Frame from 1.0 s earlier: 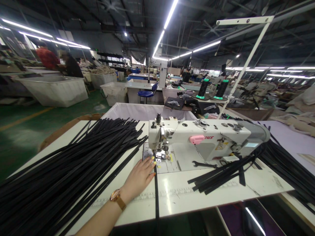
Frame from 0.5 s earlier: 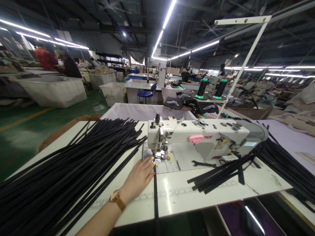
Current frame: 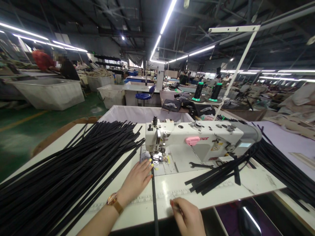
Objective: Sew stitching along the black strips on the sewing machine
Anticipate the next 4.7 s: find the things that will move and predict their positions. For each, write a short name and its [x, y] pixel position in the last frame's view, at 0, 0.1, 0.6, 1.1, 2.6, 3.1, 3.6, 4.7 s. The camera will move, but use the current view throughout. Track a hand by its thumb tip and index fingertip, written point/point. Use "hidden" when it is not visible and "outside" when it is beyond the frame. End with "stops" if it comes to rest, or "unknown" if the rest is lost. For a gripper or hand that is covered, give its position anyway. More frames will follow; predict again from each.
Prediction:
long black fabric strip: [154, 193] [154, 192] [153, 179] [152, 168] hidden [150, 155] [149, 157] [148, 165]
right hand: [175, 200]/[171, 202] [176, 195]/[171, 194] [174, 192]/[169, 190] stops

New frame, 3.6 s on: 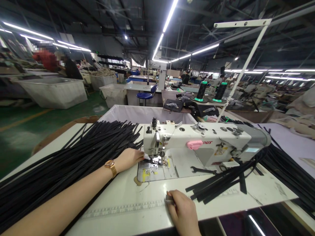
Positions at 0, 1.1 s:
long black fabric strip: [147, 160] [146, 169]
left hand: [144, 159]/[142, 160] [142, 176]/[145, 180]

